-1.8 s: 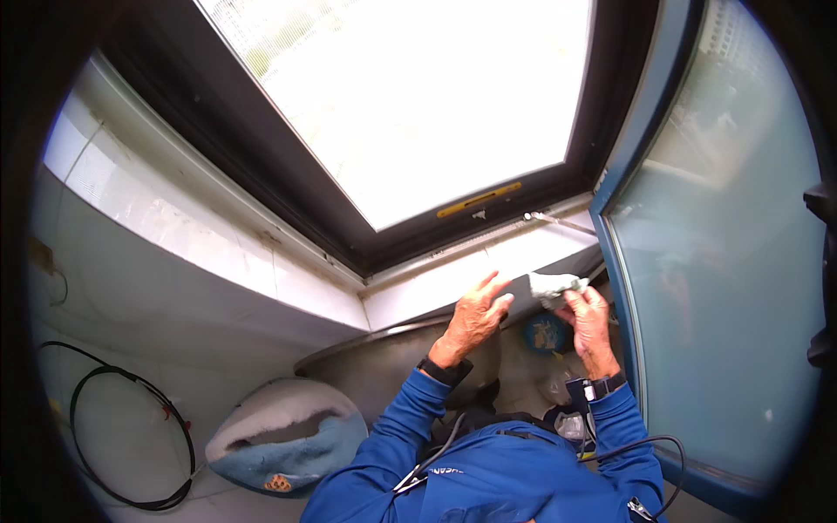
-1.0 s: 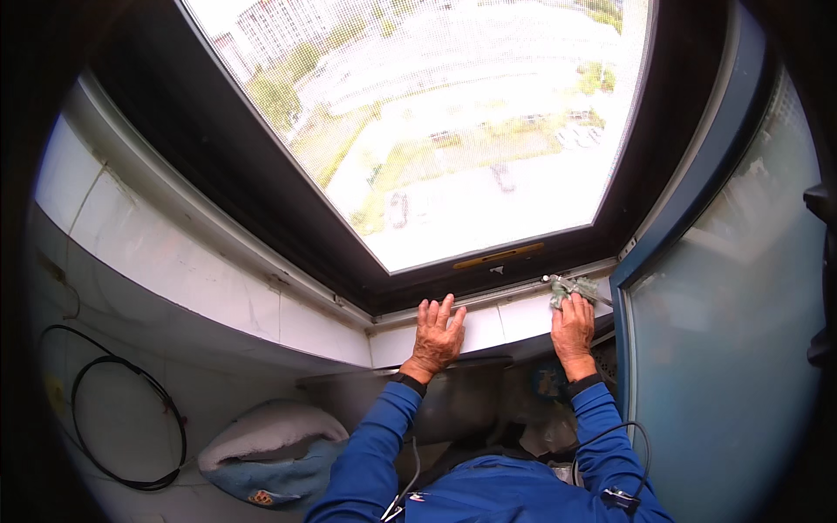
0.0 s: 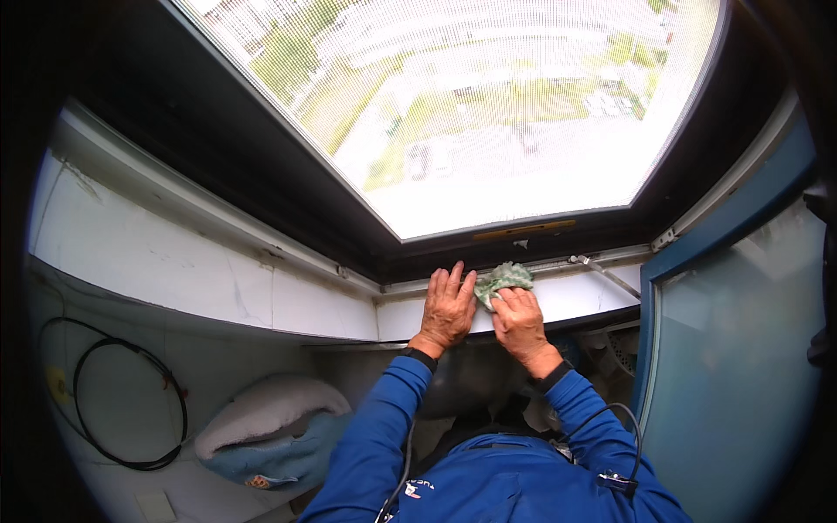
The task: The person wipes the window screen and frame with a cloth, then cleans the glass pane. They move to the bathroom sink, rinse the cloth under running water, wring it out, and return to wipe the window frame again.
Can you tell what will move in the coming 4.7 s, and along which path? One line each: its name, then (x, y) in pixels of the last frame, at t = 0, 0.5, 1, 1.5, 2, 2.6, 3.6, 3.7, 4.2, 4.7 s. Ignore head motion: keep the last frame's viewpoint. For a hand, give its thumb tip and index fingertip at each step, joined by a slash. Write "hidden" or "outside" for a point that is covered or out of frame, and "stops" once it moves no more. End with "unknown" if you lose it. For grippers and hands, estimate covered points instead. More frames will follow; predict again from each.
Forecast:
green and white cleaning cloth: (504, 281) (497, 283) (523, 277) (509, 278) (511, 275) (510, 276) (477, 282) (434, 294) (561, 275) (565, 269)
left hand: (473, 299)/(473, 272) (470, 301)/(473, 273) (471, 302)/(475, 276) (469, 301)/(474, 276) (487, 300)/(484, 279) outside (430, 367)/(438, 353) (414, 349)/(417, 336) (436, 309)/(435, 292) (450, 294)/(450, 273)
right hand: (498, 315)/(495, 301) (490, 316)/(487, 303) (513, 305)/(512, 295) (496, 306)/(496, 298) (495, 303)/(498, 296) (499, 301)/(498, 293) (466, 309)/(465, 301) (431, 322)/(431, 316) (550, 302)/(550, 290) (570, 284)/(572, 274)

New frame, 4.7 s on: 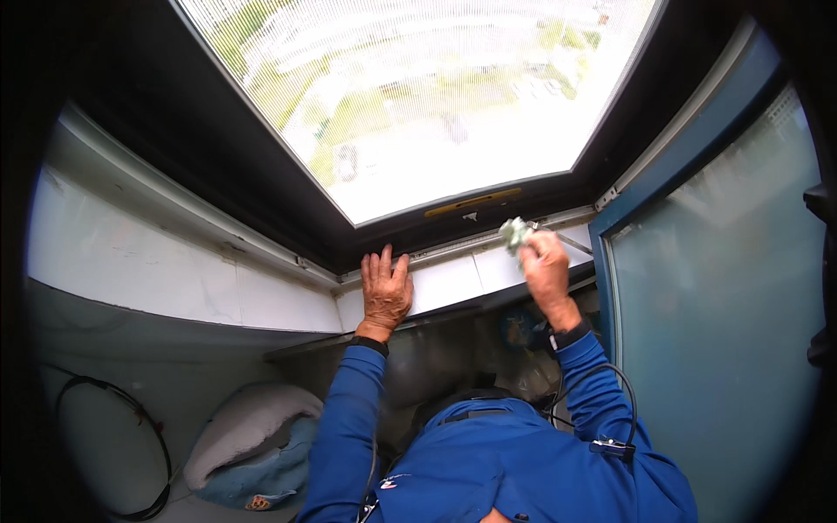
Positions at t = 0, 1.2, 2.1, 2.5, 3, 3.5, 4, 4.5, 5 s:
green and white cleaning cloth: (517, 235) (466, 218) (415, 240) (402, 248) (406, 251) (374, 258) (382, 283) (412, 280) (414, 275)
left hand: (406, 276)/(403, 256) (408, 277)/(407, 256) (404, 277)/(399, 264) (399, 270)/(388, 249) (398, 273)/(394, 248) (376, 293)/(367, 273) (362, 297)/(378, 285) (390, 281)/(397, 270) (388, 269)/(392, 271)
right hand: (523, 249)/(524, 239) (462, 236)/(456, 234) (431, 258)/(422, 252) (404, 280)/(399, 275) (418, 276)/(414, 273) (376, 285)/(378, 283) (383, 266)/(376, 267) (399, 259)/(395, 264) (420, 241)/(428, 255)

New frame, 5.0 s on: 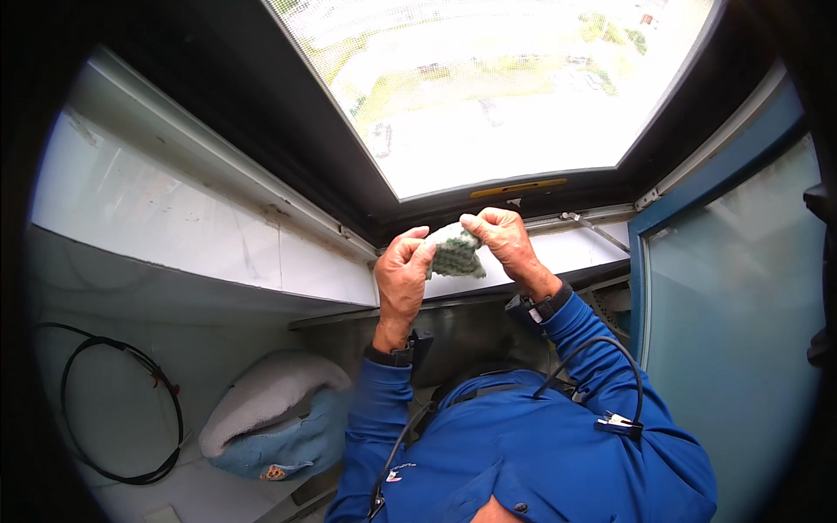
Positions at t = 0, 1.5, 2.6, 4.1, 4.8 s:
green and white cleaning cloth: (454, 252) (479, 257) (462, 275) (502, 261) (616, 187)
left hand: (428, 244)/(432, 246) (446, 257)/(436, 238) (458, 229)/(464, 228) (469, 256)/(465, 232) (433, 271)/(428, 248)
right hand: (463, 220)/(469, 234) (496, 208)/(477, 211) (472, 249)/(454, 247) (476, 267)/(471, 247) (610, 173)/(608, 170)

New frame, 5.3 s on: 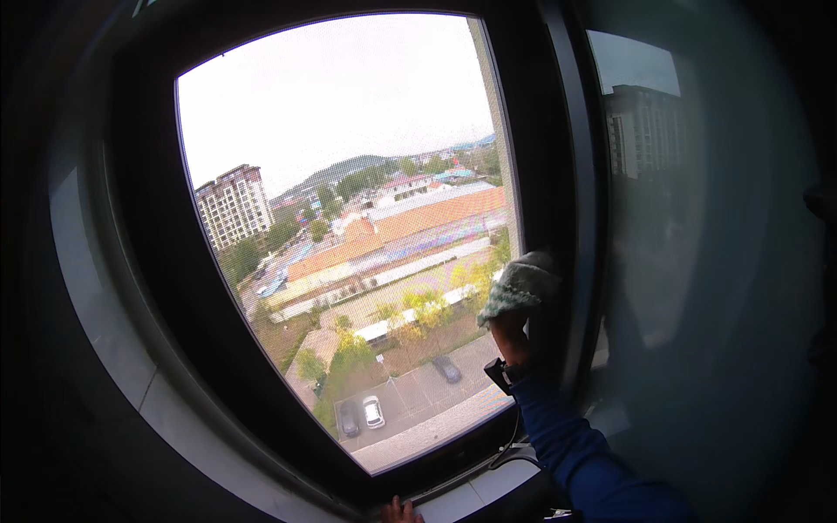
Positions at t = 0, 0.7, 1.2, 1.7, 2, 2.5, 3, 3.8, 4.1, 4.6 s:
green and white cleaning cloth: (521, 286) (482, 44) (334, 30) (224, 69) (196, 126) (278, 352) (374, 462) (461, 441) (486, 427) (535, 398)
left hand: (416, 513)/(409, 503) (424, 512)/(415, 501) (430, 510)/(419, 499) (437, 503)/(426, 491) (436, 505)/(425, 491) (436, 508)/(424, 493) stops
right hand: (513, 281)/(513, 276) (462, 53)/(463, 38) (302, 33)/(301, 27) (203, 66)/(209, 17) (167, 137)/(179, 56) (273, 372)/(244, 327) (383, 476)/(360, 469) (472, 442)/(468, 440) (496, 423)/(493, 421) (548, 389)/(548, 380)

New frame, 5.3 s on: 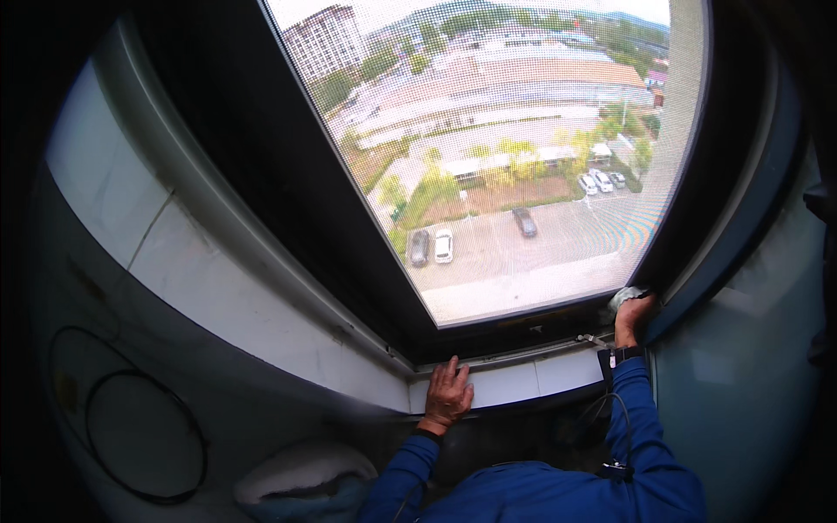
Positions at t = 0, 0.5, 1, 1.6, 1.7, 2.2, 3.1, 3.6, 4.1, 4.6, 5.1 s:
green and white cleaning cloth: (626, 298) (608, 300) (596, 297) (566, 304) (563, 301) (515, 316) (472, 339) (323, 241) (238, 152) hidden (227, 186)
right hand: (632, 293)/(642, 288) (614, 303)/(622, 293) (609, 292)/(615, 284) (572, 297)/(577, 292) (569, 292)/(573, 287) (520, 302)/(523, 298) (479, 324)/(470, 320) (343, 252)/(325, 234) (232, 154)/(228, 123) unknown

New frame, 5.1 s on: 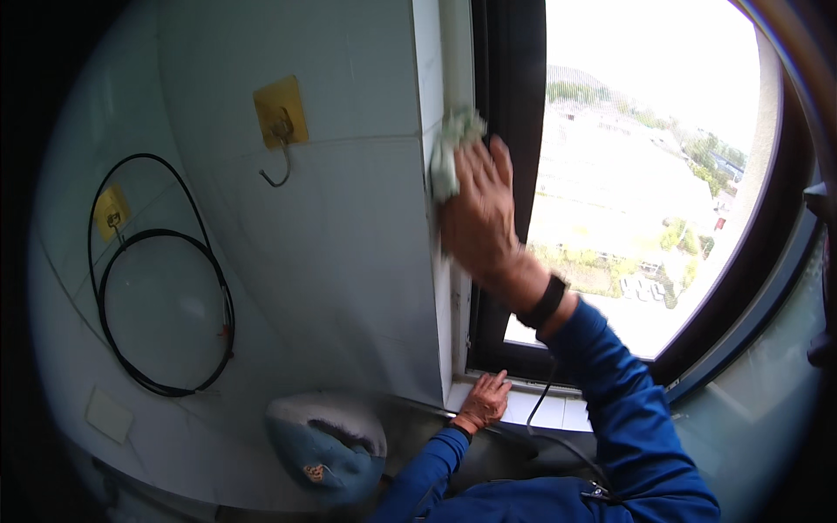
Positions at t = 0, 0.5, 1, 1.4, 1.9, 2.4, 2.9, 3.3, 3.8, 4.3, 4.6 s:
green and white cleaning cloth: (455, 150) (450, 315) (458, 386) (551, 405) (573, 386) (599, 349) (709, 89) outside (745, 52) (753, 108) (692, 261)
left hand: (504, 397)/(508, 383) (504, 421)/(506, 410) (498, 457)/(500, 451) (488, 453)/(495, 441) (512, 426)/(504, 397) (530, 399)/(534, 375) (499, 406)/(500, 390) stops
right hand: (454, 192)/(450, 151) (455, 333)/(452, 322) (466, 388)/(466, 384) (568, 404)/(568, 399) (577, 384)/(572, 380) (636, 335)/(619, 320) (669, 67)/(675, 54) outside (706, 27)/(703, 22) (727, 103)/(731, 86) (668, 259)/(682, 236)

